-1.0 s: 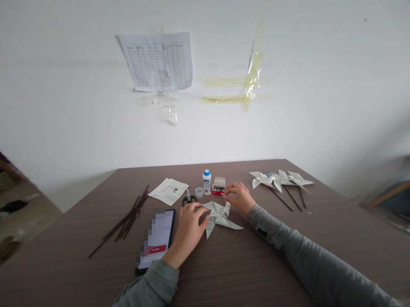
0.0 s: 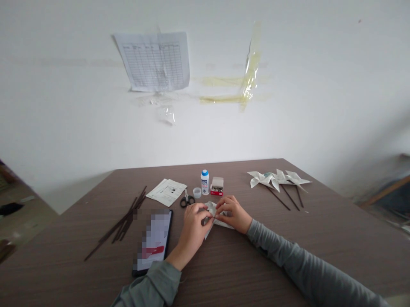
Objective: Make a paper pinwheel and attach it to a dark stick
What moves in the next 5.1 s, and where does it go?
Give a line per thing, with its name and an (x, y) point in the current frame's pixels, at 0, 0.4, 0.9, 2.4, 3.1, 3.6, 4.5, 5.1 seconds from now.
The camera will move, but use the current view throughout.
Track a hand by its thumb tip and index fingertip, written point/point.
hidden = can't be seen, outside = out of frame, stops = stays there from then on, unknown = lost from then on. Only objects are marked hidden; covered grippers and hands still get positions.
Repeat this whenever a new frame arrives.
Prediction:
left hand: (208, 217)/(212, 219) (208, 215)/(212, 218) (209, 215)/(212, 218) (207, 212)/(207, 212) (207, 213)/(208, 213) (208, 209)/(210, 207) (210, 213)/(211, 212) (211, 212)/(211, 212)

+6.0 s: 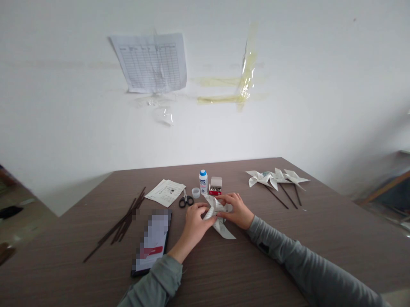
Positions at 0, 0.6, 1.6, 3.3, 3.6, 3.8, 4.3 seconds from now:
left hand: (213, 217)/(212, 216) (211, 217)/(211, 217) (211, 217)/(213, 217) (208, 215)/(210, 215) (208, 215)/(208, 214) (206, 213)/(207, 215) (209, 224)/(208, 216)
right hand: (216, 216)/(212, 199) (212, 216)/(217, 213) (216, 217)/(216, 215) unknown

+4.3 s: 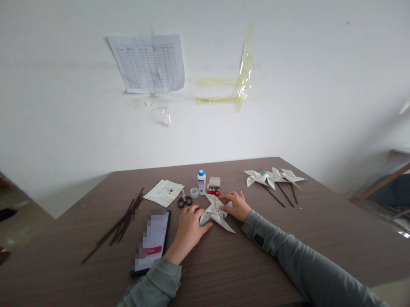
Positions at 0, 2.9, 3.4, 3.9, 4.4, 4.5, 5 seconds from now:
left hand: (208, 223)/(207, 215) (153, 194)/(146, 197) (141, 195)/(138, 201) (144, 193)/(146, 195) (142, 192)/(147, 194) (142, 191)/(148, 193) (143, 189)/(149, 188)
right hand: (219, 209)/(215, 201) (234, 208)/(225, 201) stops

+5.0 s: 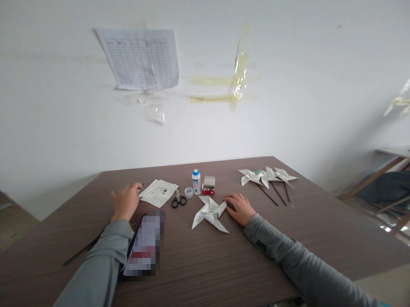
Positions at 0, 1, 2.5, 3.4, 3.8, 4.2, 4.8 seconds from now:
folded paper pinwheel: (210, 213) (210, 213) (209, 213) (217, 196) (218, 203) (219, 215) (219, 216)
thin dark stick: (140, 188) (182, 203) (191, 216) (194, 215) (195, 215) (196, 206) (203, 208)
left hand: (135, 190)/(142, 189) (178, 205)/(184, 206) (189, 218)/(194, 215) (187, 219)/(192, 220) (185, 218)/(191, 224) (185, 211)/(192, 212) (193, 212)/(198, 215)
right hand: (228, 208)/(219, 202) (228, 208)/(219, 202) (210, 213)/(205, 200) (220, 193)/(221, 193) (227, 197)/(219, 198) (230, 210)/(220, 212) (228, 206)/(221, 211)

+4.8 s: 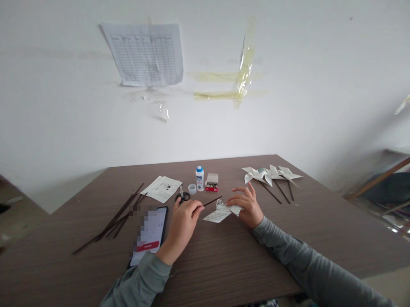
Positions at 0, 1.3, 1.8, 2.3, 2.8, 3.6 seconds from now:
folded paper pinwheel: (222, 211) (222, 207) (222, 207) (223, 206) (226, 201) (221, 209)
right hand: (232, 202)/(225, 206) (230, 199)/(226, 202) (230, 198)/(225, 201) (231, 197)/(226, 200) (230, 196)/(228, 199) (221, 209)/(221, 204)

